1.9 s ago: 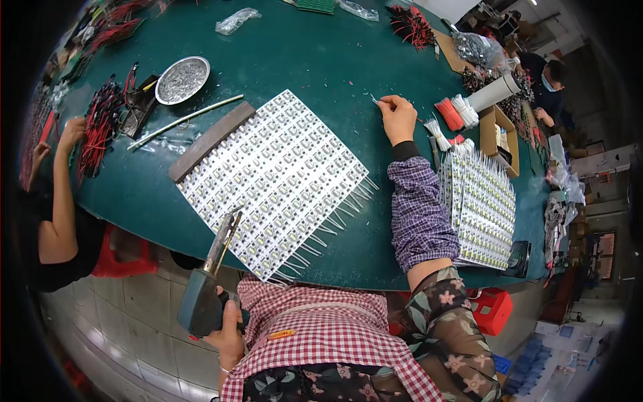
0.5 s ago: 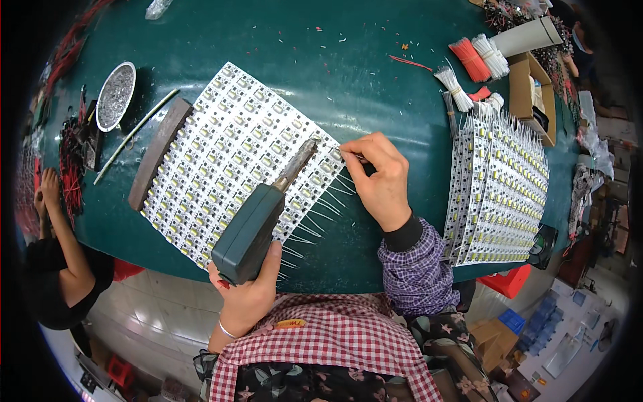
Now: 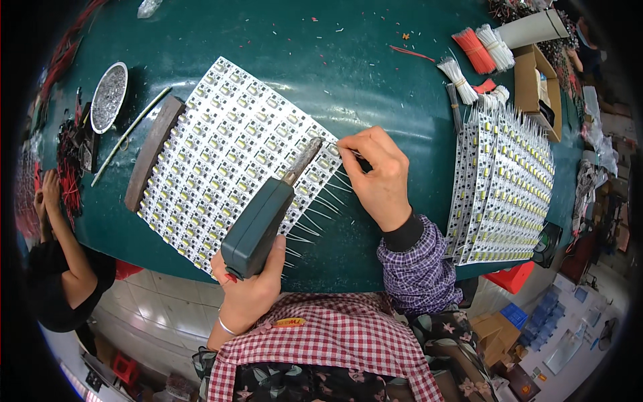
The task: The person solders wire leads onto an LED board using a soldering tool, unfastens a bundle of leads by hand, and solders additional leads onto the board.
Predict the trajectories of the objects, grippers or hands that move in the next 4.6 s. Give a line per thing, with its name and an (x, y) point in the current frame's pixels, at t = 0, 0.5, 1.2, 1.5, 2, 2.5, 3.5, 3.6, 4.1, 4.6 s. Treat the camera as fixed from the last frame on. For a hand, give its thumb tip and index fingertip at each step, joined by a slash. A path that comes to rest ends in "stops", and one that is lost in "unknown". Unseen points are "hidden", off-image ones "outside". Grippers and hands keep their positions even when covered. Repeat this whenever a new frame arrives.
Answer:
dark green soldering gun: (265, 209) (257, 218) (253, 216) (258, 214) (264, 212) (251, 220) (260, 223) (260, 224) (252, 229) (256, 231)
short white wire leads: (337, 147) (335, 148) (332, 150) (329, 151) stops
left hand: (281, 244)/(273, 232) (275, 247)/(265, 236) (273, 244)/(266, 236) (276, 248)/(272, 240) (279, 245)/(273, 238) (269, 247)/(259, 238) (271, 251)/(263, 242) (272, 252)/(264, 243) (268, 255)/(257, 243) (271, 253)/(262, 245)

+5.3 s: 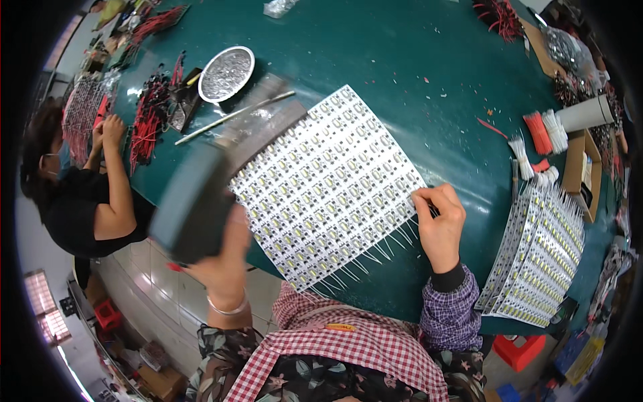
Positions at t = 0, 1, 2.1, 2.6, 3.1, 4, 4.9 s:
dark green soldering gun: (201, 191) (157, 177) (167, 181) (170, 180) (177, 175) (171, 180) (171, 180)
short white wire leads: (413, 194) (429, 210) stops
bundle of white wire leads: (549, 170) (549, 170) (549, 170) (553, 172) (572, 168) (510, 216) (424, 226)
tan rubber band: hidden hidden (532, 171) (542, 167) (552, 162) (459, 184) hidden
left hand: (237, 207)/(213, 189) (159, 185)/(159, 170) (165, 184)/(171, 192) (163, 170)/(163, 177) (172, 169)/(173, 174) (470, 209)/(464, 204) (393, 191)/(394, 186)
right hand: (416, 198)/(417, 195) (506, 248)/(519, 241) (561, 139)/(561, 137) (538, 184)/(536, 163) (552, 171)/(558, 159) (486, 195)/(469, 155) (410, 198)/(388, 186)

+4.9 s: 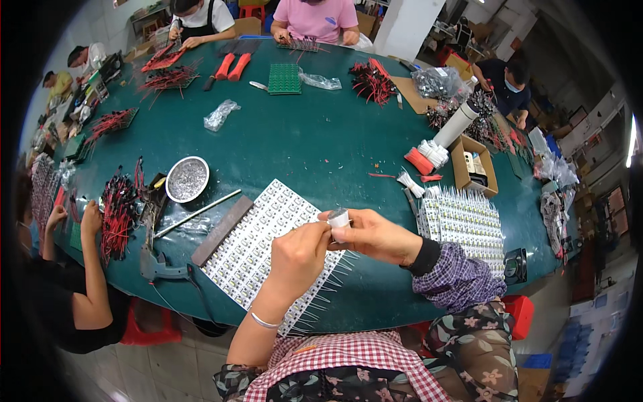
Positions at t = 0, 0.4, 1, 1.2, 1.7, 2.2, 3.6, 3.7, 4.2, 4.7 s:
dark green soldering gun: (154, 265) (154, 265) (154, 265) (154, 265) (154, 265) (154, 265) (147, 272) (146, 272) (144, 267) (133, 281)
bundle of white wire leads: (339, 222) (327, 228) (326, 228) (329, 230) (330, 241) (339, 176) (326, 173) stops
tan rubber band: hidden hidden hidden hidden (265, 217) (241, 167) (251, 169) stops
left hand: (325, 230)/(324, 226) (324, 241)/(317, 237) (313, 241)/(311, 238) (314, 244)/(313, 240) (273, 210)/(269, 211) (218, 203)/(213, 190) (159, 270)/(162, 289) (157, 270)/(160, 288) (158, 268)/(158, 287) (142, 285)/(145, 288)
right hand: (334, 226)/(320, 228) (313, 236)/(314, 240) (314, 226)/(311, 238) (314, 234)/(309, 236) (314, 254)/(309, 250) (330, 182)/(341, 175) (333, 171)/(337, 162) (335, 172)/(335, 164) (330, 172)/(331, 170) (334, 181)/(334, 179)

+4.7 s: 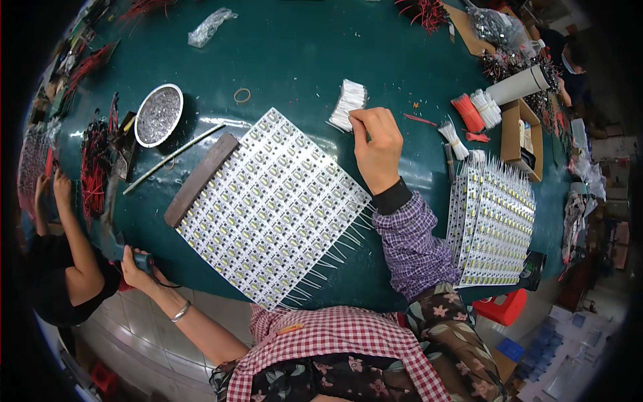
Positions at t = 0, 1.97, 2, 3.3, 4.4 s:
dark green soldering gun: (114, 244) (296, 252) (296, 252) (280, 262) (282, 259)
short white wire leads: (351, 115) (343, 208) stops
left hand: (123, 245)/(128, 247) (303, 279)/(296, 270) (302, 278)/(296, 270) (290, 287)/(281, 278) (288, 284)/(280, 278)
right hand: (355, 119)/(356, 116) (354, 215)/(350, 207) stops

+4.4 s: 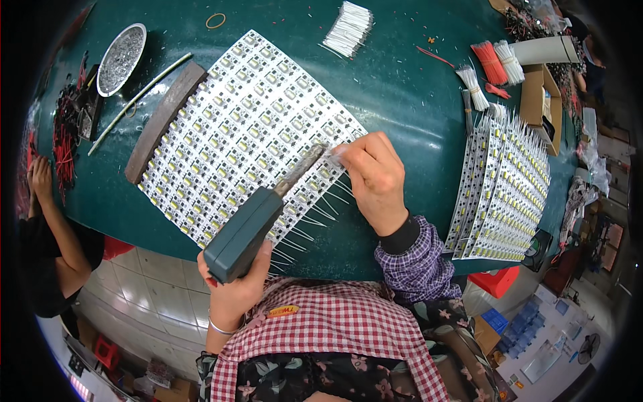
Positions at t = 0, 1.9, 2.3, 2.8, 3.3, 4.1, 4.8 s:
dark green soldering gun: (255, 216) (261, 213) (231, 216) (53, 135) (241, 209) (243, 214) (246, 217)
left hand: (267, 246)/(257, 238) (271, 243)/(263, 234) (247, 245)/(232, 228) (84, 143)/(67, 128) (252, 242)/(235, 224) (255, 245)/(243, 233) (258, 248)/(246, 236)

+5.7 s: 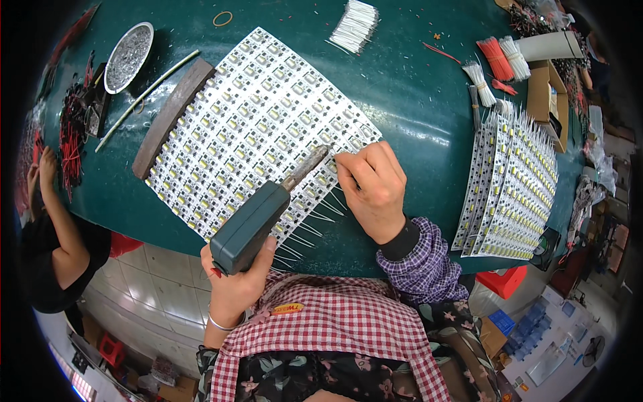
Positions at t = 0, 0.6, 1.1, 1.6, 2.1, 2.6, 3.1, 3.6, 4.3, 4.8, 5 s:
dark green soldering gun: (261, 210) (253, 215) (256, 221) (249, 227) (248, 226) (254, 226) (255, 224) (247, 227) (253, 234) (234, 243) (237, 239)
short white wire leads: (335, 157) (335, 156) (332, 158) (332, 157) (327, 163) (324, 165) stops
left hand: (271, 239)/(262, 230) (265, 246)/(254, 235) (266, 249)/(257, 240) (263, 254)/(255, 244) (261, 253)/(252, 243) (264, 256)/(255, 248) (265, 255)/(257, 246) (263, 257)/(251, 244) (264, 262)/(252, 252) (253, 268)/(240, 251) (254, 266)/(242, 249)
right hand: (344, 165)/(344, 159) (345, 163)/(344, 158) (344, 165)/(342, 161) (344, 165)/(342, 160) (337, 171)/(335, 167) (333, 172)/(332, 170) (335, 172)/(334, 171) (336, 170)/(334, 170) (329, 171)/(332, 169) stops

